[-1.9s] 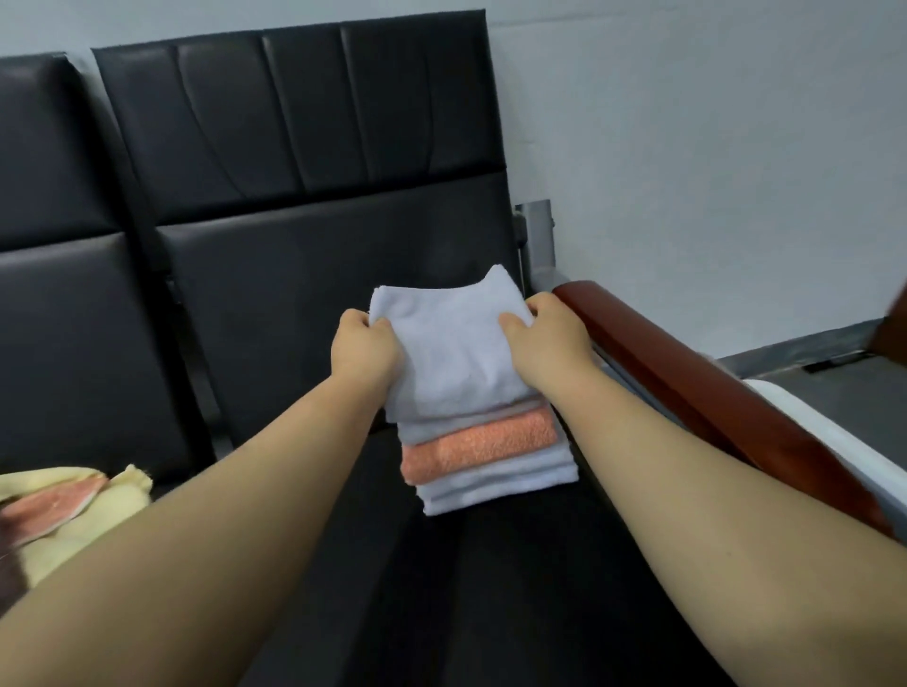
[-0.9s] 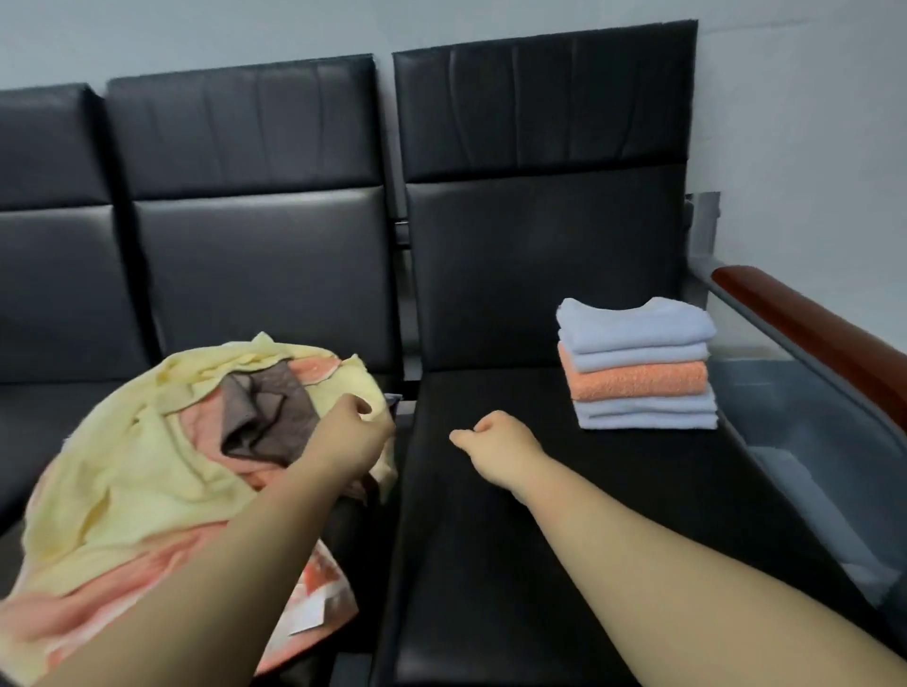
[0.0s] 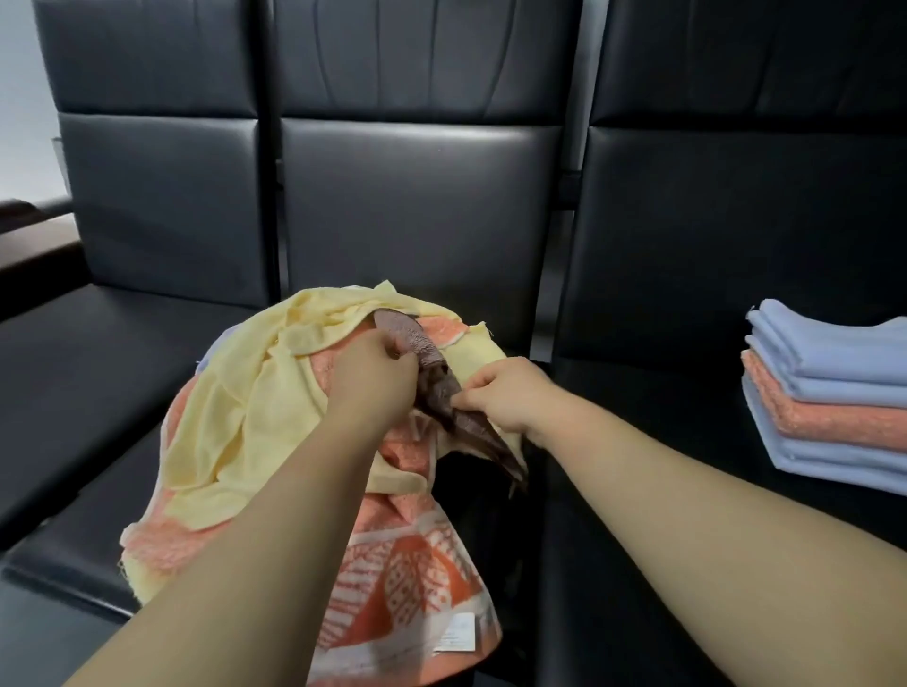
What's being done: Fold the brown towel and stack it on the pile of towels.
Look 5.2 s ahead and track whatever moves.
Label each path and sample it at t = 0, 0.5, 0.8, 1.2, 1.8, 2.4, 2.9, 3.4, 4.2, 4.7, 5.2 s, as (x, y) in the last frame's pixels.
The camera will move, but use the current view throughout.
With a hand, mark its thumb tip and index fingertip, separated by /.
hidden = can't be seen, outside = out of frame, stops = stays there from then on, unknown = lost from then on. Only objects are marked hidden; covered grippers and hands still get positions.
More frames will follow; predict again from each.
brown towel: (437, 382) (654, 434) (717, 524) (712, 529) (641, 479) (653, 504) (614, 507) (627, 509) (652, 445) (650, 544) (649, 522)
left hand: (403, 355)/(408, 362) (652, 423)/(648, 415) (727, 494)/(778, 508) (745, 525)/(765, 497) (627, 424)/(618, 434) (696, 459)/(689, 479) (614, 493)/(608, 468) (561, 446)/(560, 455) (563, 463)/(567, 472) (556, 525)/(546, 527) (562, 456)/(556, 471)
right hand: (449, 401)/(458, 404) (718, 424)/(732, 440) (830, 554)/(836, 543) (804, 558)/(816, 555) (874, 522)/(833, 505) (731, 676)/(734, 606) (839, 532)/(833, 545) (857, 575)/(829, 551) (817, 516)/(816, 527) (856, 613)/(882, 616) (849, 532)/(870, 552)

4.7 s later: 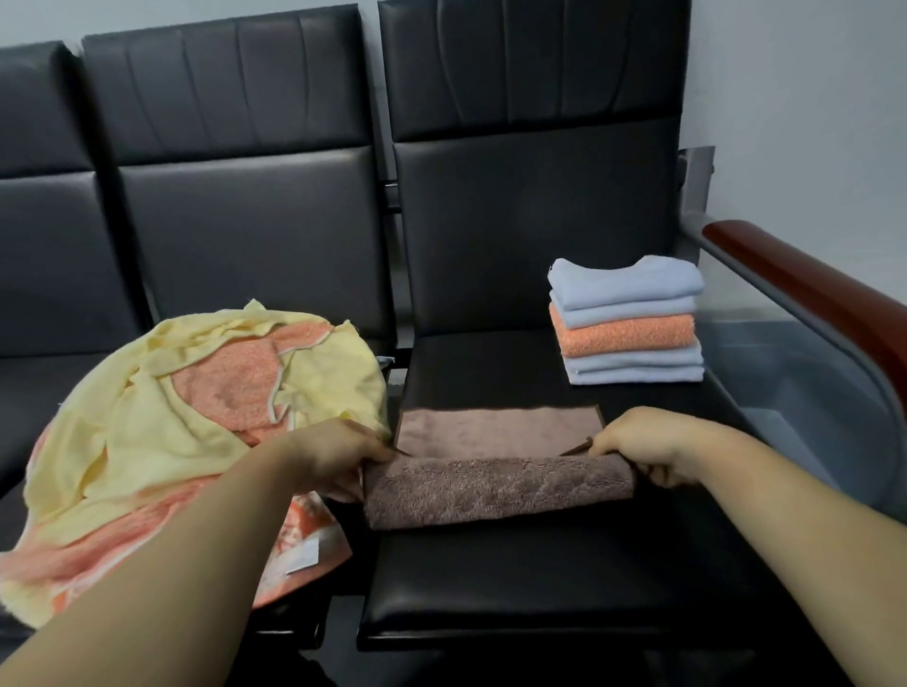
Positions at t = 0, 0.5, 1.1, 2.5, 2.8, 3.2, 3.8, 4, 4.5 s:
brown towel: (499, 467) (504, 446) (508, 442) (537, 450) (541, 455) (537, 448) (514, 493) (506, 489) (499, 469)
left hand: (392, 460)/(388, 465) (400, 409)/(397, 422) (416, 412)/(398, 411) (511, 477)/(508, 443) (503, 529)/(528, 498) (497, 484)/(493, 478) (450, 454)/(437, 444) (436, 442)/(432, 437) (450, 475)/(436, 411)
right hand: (596, 462)/(608, 459) (598, 411)/(605, 419) (587, 411)/(598, 416) (558, 494)/(544, 488) (555, 491)/(546, 489) (544, 515)/(549, 499) (557, 466)/(550, 441) (555, 475)/(544, 447) (546, 471)/(527, 431)

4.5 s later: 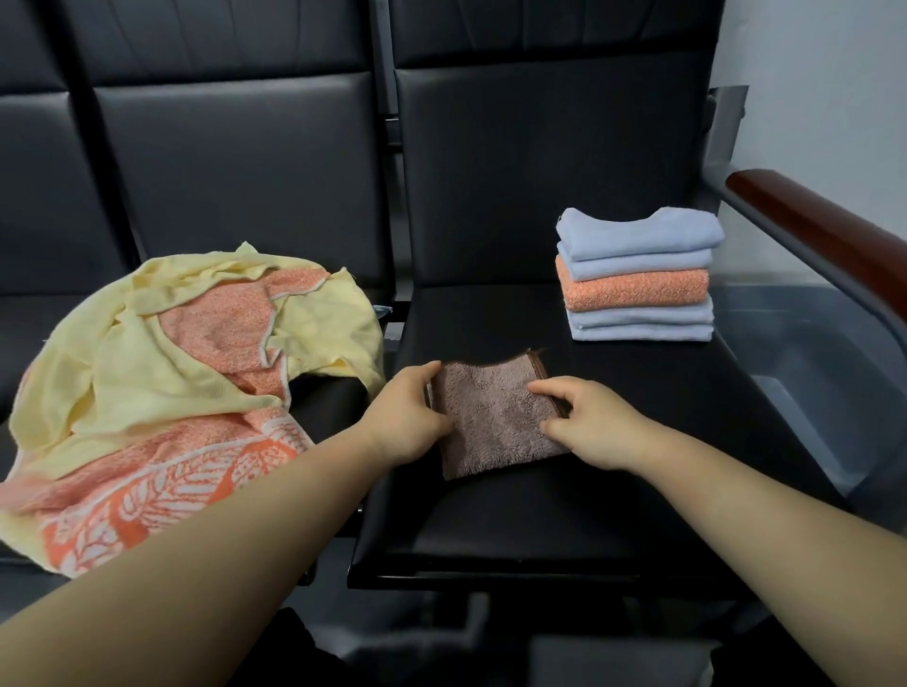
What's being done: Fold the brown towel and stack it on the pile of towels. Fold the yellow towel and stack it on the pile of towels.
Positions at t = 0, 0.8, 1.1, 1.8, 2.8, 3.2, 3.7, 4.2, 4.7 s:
brown towel: (496, 415) (495, 401) (532, 297) (615, 231) (628, 223) stops
yellow towel: (111, 361) (111, 361) (111, 361) (111, 361) (111, 361) (115, 352) (211, 302) (301, 343) (441, 325)
left hand: (446, 424)/(433, 360) (451, 407)/(448, 408) (486, 310)/(478, 302) (585, 224)/(571, 233) (198, 393)/(193, 367) (168, 397)/(172, 380) (225, 340)/(212, 355) (291, 354)/(297, 317) (375, 263)/(377, 305)
right hand: (543, 423)/(526, 384) (540, 414)/(569, 410) (589, 299)/(608, 306) (672, 227)/(687, 234) (261, 403)/(271, 393) (218, 402)/(236, 405) (303, 208)/(293, 223) (357, 369)/(378, 361) (465, 222)/(456, 252)

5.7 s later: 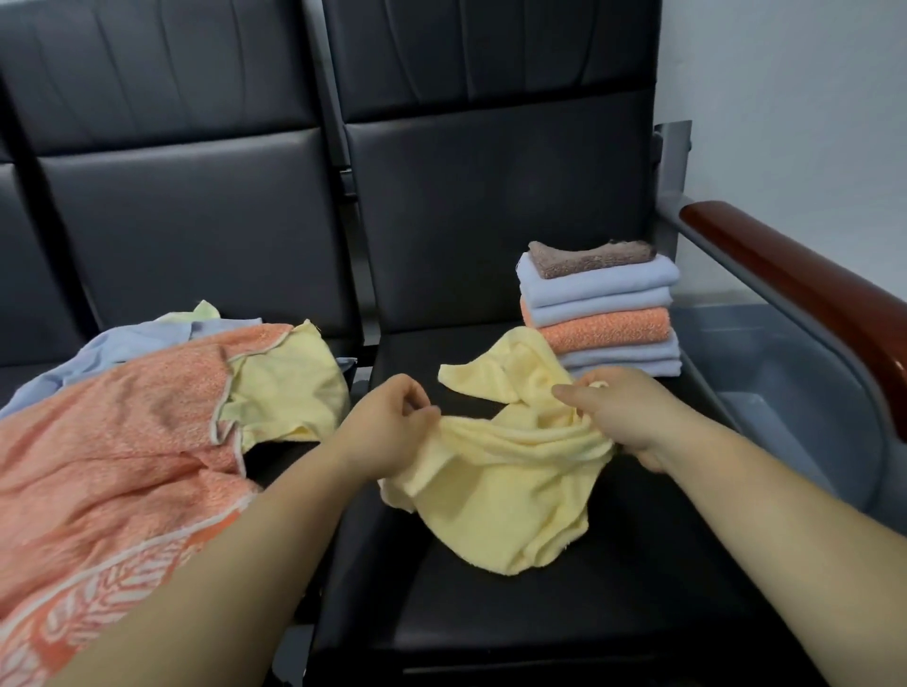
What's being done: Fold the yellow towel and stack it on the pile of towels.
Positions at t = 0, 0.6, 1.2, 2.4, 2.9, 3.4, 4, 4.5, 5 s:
yellow towel: (503, 456) (504, 460) (479, 457) (480, 453) (481, 448) (493, 434) (493, 427) (496, 425) (499, 432)
left hand: (436, 405)/(426, 410) (457, 468)/(455, 471) (421, 389)/(418, 410) (418, 368)/(404, 393) (419, 365)/(408, 396) (434, 402)/(424, 412) (431, 409)/(446, 402) (444, 434)/(430, 429) (451, 477)/(430, 453)
right hand: (545, 384)/(558, 395) (517, 462)/(505, 448) (489, 453)/(500, 427) (514, 388)/(501, 396) (507, 366)/(500, 376) (507, 418)/(500, 387) (510, 437)/(491, 399) (522, 400)/(509, 380) (529, 412)/(525, 401)

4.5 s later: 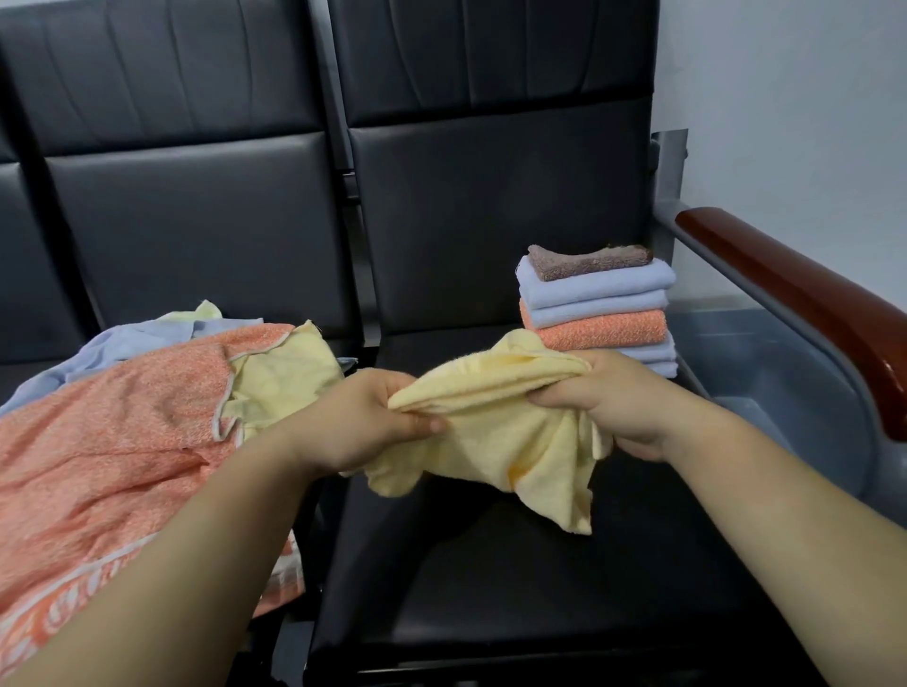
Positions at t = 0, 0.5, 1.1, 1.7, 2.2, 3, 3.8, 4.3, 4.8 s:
yellow towel: (496, 422) (500, 429) (496, 426) (496, 421) (483, 435) (474, 425) (449, 344) (424, 304) (444, 427)
left hand: (446, 428)/(432, 424) (453, 471)/(432, 447) (446, 468)/(434, 448) (451, 478)/(440, 452) (446, 445)/(449, 405) (406, 440)/(395, 430) (320, 283)/(313, 271) (340, 352)/(331, 333) (404, 479)/(385, 454)
right hand: (523, 397)/(510, 377) (530, 409)/(526, 398) (524, 408)/(524, 406) (525, 416)/(528, 410) (538, 445)/(552, 438) (529, 413)/(517, 393) (522, 272)/(519, 268) (498, 292)/(532, 307) (513, 444)/(533, 425)

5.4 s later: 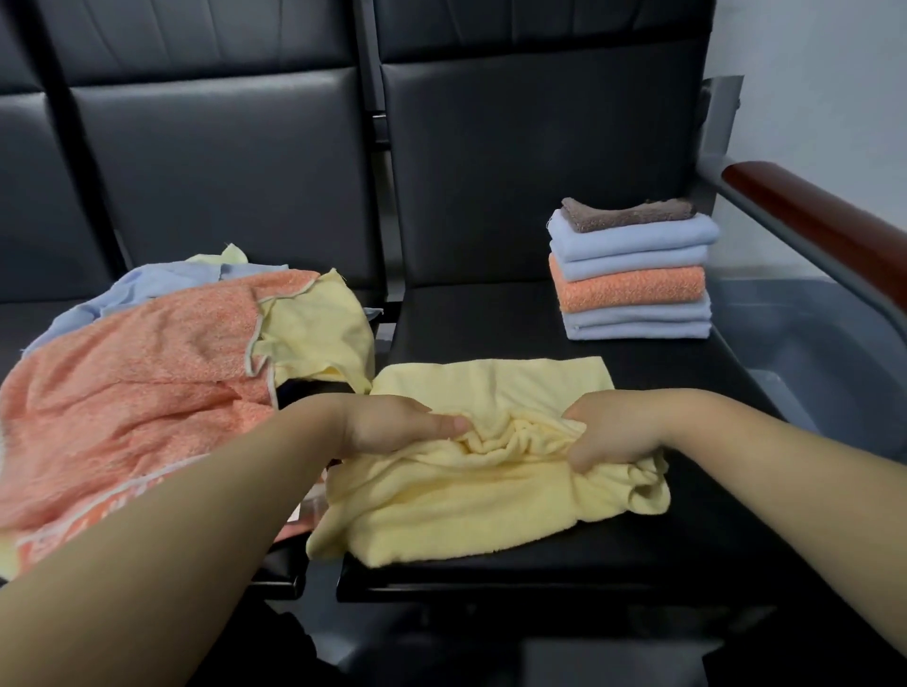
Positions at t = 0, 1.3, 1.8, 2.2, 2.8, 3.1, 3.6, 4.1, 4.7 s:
yellow towel: (489, 456) (497, 492) (498, 493) (498, 489) (498, 495) (498, 493) (501, 486) (459, 410) (430, 331)
left hand: (475, 424)/(455, 449) (426, 395)/(408, 400) (432, 391)/(413, 397) (422, 388)/(411, 396) (424, 384)/(410, 380) (417, 383)/(398, 377) (362, 372)/(354, 378) (317, 305)/(321, 307) (312, 378)/(313, 381)
right hand: (572, 467)/(587, 449) (563, 412)/(563, 382) (583, 351)/(581, 355) (581, 366)/(607, 370) (583, 374)/(595, 366) (594, 368)/(601, 372) (601, 369)/(600, 375) (555, 294)/(555, 298) (567, 365)/(579, 373)

